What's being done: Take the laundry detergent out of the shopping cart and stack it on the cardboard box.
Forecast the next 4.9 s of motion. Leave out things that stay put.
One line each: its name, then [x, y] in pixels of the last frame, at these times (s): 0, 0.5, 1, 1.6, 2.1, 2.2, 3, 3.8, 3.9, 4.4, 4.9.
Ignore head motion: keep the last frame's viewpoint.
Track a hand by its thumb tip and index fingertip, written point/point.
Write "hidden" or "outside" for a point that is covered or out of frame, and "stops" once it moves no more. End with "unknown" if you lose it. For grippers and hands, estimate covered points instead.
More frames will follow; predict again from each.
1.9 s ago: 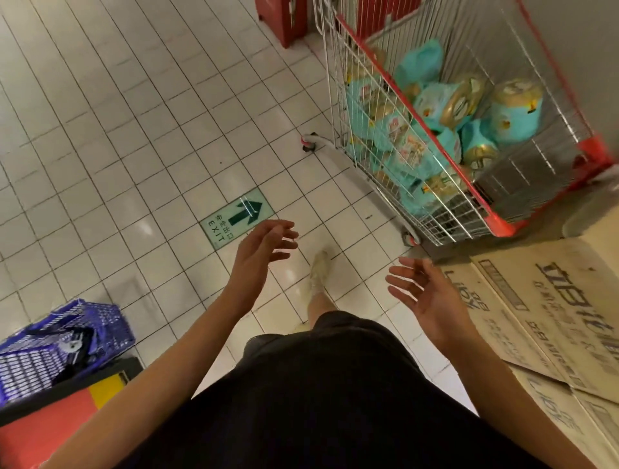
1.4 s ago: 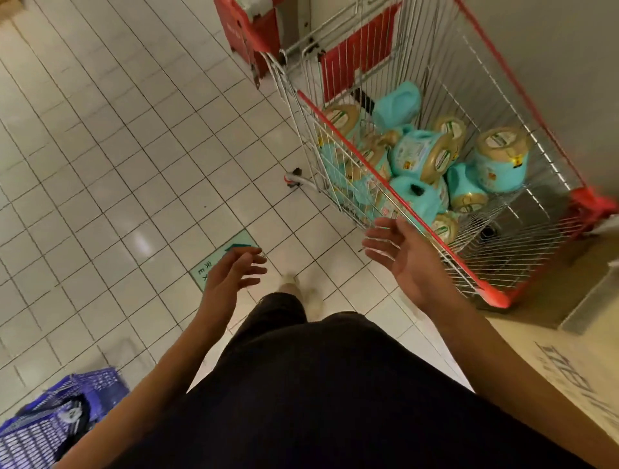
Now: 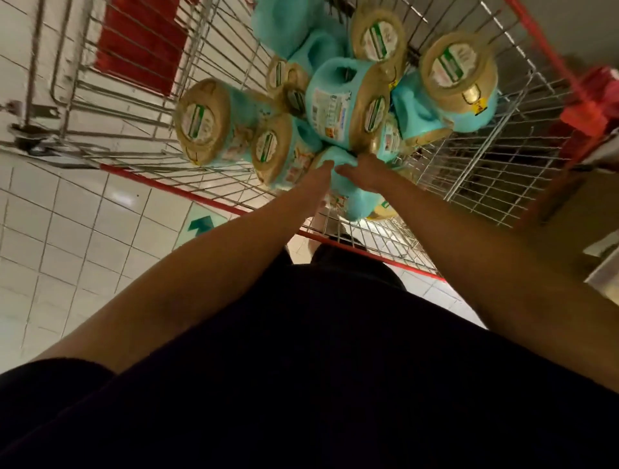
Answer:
teal detergent tub with gold lid: [348, 186] [345, 180] [348, 175] [322, 125] [317, 174] [337, 205] outside outside outside outside outside
right hand: [333, 167]/[350, 156] [347, 175]/[351, 163] [368, 177]/[360, 175] [367, 134]/[337, 132] [409, 193]/[364, 167] [431, 238]/[387, 199] outside outside outside outside outside

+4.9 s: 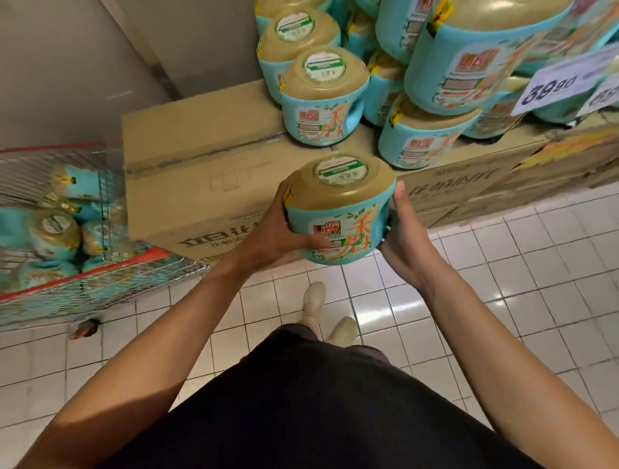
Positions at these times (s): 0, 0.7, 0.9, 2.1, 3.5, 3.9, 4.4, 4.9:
teal detergent tub with gold lid: [339, 208] [346, 144] [346, 140] [340, 143] [340, 143] hidden hidden hidden
left hand: [326, 247]/[307, 185] [332, 182]/[312, 123] [333, 179]/[310, 121] [276, 61]/[268, 59] [99, 460]/[128, 434] outside outside outside
right hand: [399, 183]/[366, 185] [390, 138]/[372, 144] [385, 139]/[367, 147] [371, 162]/[356, 166] [243, 377]/[236, 378] [36, 400]/[33, 410] outside outside

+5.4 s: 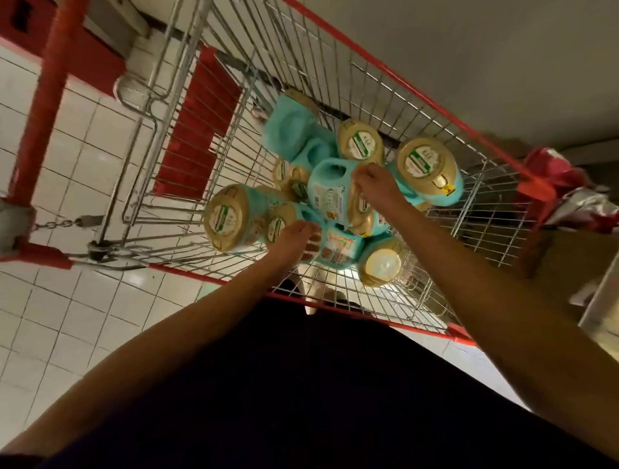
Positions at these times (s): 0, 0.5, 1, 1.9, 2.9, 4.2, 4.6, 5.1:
teal detergent tub with gold lid: [341, 193] [340, 194] [339, 196] [368, 209] outside outside outside outside
left hand: [316, 229]/[320, 237] [323, 207]/[327, 216] [308, 183]/[333, 201] [342, 211]/[343, 205] [522, 459]/[512, 464] outside outside outside
right hand: [353, 172]/[353, 180] [336, 169]/[357, 155] [346, 205]/[346, 186] [411, 234]/[431, 200] outside outside outside outside

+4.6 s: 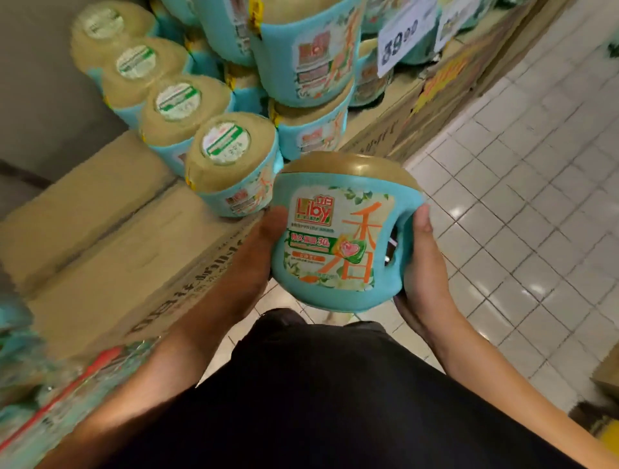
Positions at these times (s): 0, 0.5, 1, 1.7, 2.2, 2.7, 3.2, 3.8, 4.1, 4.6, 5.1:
teal detergent tub with gold lid: [345, 232] [181, 159] [71, 51] outside outside outside outside outside outside hidden hidden
left hand: [282, 199]/[309, 199] [92, 161]/[138, 162] outside/[12, 44] [40, 4]/outside outside [85, 17]/outside [53, 26]/[22, 10] [61, 182]/[66, 170] [135, 377]/[144, 351] outside outside
right hand: [418, 207]/[376, 206] [215, 83]/[196, 121] outside outside outside outside outside [156, 86]/[152, 87] [242, 236]/[226, 232] outside outside

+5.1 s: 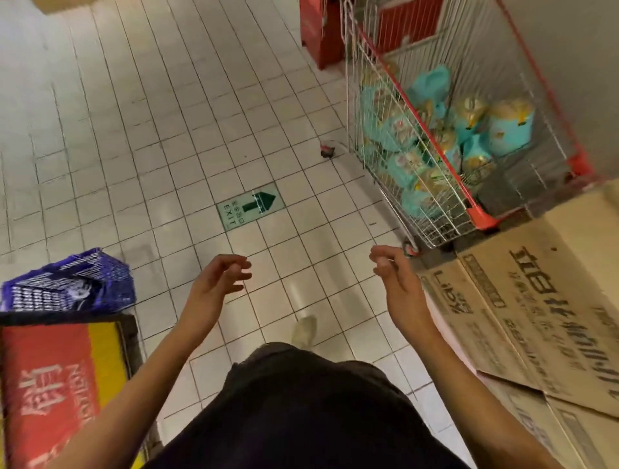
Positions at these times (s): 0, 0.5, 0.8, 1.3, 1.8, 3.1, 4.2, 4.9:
teal detergent tub with gold lid: [378, 85] [378, 85] [378, 85] [378, 85] [378, 85] [396, 79] [454, 85] [423, 243]
left hand: [237, 265]/[247, 260] [296, 139]/[303, 148] [304, 97]/[308, 107] [349, 31]/[351, 42] [400, 46]/[400, 46] [405, 67]/[389, 53] [482, 27]/[474, 59] [479, 201]/[456, 229]
right hand: [380, 260]/[372, 251] [409, 193]/[398, 191] [411, 114]/[401, 123] [443, 31]/[431, 53] [445, 52]/[437, 60] [418, 57]/[406, 77] [500, 86]/[477, 92] [450, 287]/[448, 266]

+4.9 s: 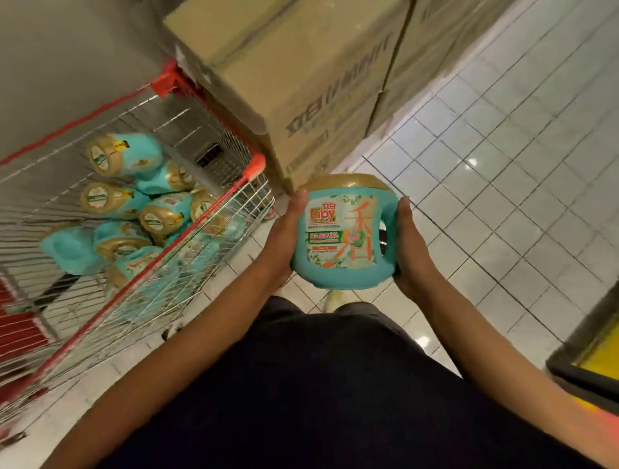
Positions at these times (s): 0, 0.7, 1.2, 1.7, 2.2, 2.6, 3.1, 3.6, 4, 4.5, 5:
teal detergent tub with gold lid: [344, 232] [488, 124] outside outside outside outside outside outside outside stops
left hand: [300, 192]/[324, 204] [477, 66]/[474, 107] outside outside outside outside outside outside outside outside outside
right hand: [406, 203]/[369, 204] [556, 105]/[506, 114] outside outside outside outside outside outside outside outside outside

